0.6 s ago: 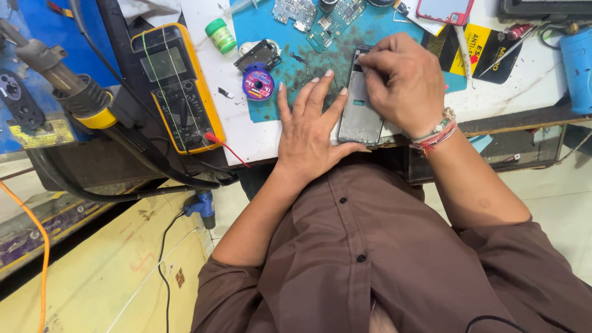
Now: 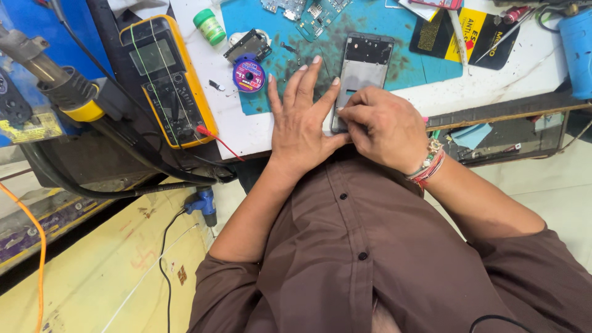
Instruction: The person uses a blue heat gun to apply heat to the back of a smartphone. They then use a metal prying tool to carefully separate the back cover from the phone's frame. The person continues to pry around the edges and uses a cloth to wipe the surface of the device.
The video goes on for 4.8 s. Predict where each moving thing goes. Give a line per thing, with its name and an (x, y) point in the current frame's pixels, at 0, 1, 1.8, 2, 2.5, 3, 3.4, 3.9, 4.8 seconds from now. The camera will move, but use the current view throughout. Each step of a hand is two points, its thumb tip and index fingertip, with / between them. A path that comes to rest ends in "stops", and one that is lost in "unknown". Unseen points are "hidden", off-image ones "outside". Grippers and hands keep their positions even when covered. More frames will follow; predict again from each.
grey smartphone frame: (362, 83) (364, 89) (362, 95) (355, 97) (360, 98) (359, 85) (348, 80) (354, 90) (345, 85)
pink utility knife: (421, 120) (560, 55) (507, 70) (510, 81) (501, 71) stops
metal tweezers: hidden hidden hidden hidden (558, 16) (524, 78) (391, 77) (419, 64) (371, 55)
left hand: (351, 136)/(337, 82) (368, 126)/(350, 68) (346, 113)/(371, 105) (341, 115)/(361, 108) (337, 118)/(360, 94) (385, 112)/(388, 88) (387, 106)/(392, 98) (377, 142)/(364, 93) (376, 137)/(363, 84)
right hand: (350, 126)/(343, 115) (480, 43)/(489, 18) (501, 93)/(517, 81) (511, 87)/(524, 80) (539, 20)/(576, 5) (526, 69)/(549, 62) (409, 119)/(421, 108) (399, 65)/(402, 50) (355, 50)/(356, 41)

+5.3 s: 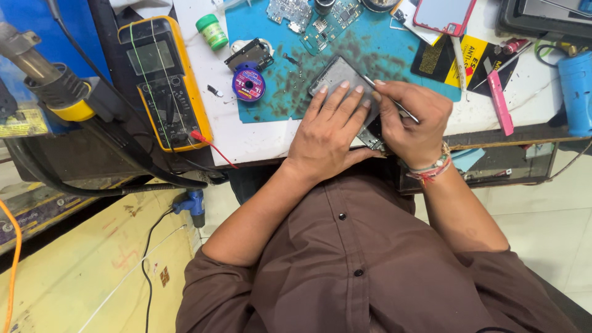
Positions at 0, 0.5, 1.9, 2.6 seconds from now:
metal tweezers: (392, 101) (427, 138) (428, 136) (362, 92)
left hand: (376, 154)/(366, 100) (376, 154)/(365, 102) (369, 171)/(337, 161) (344, 136)/(322, 107)
right hand: (380, 90)/(380, 84) (412, 124)/(416, 119) (415, 134)/(418, 120) (347, 85)/(349, 74)

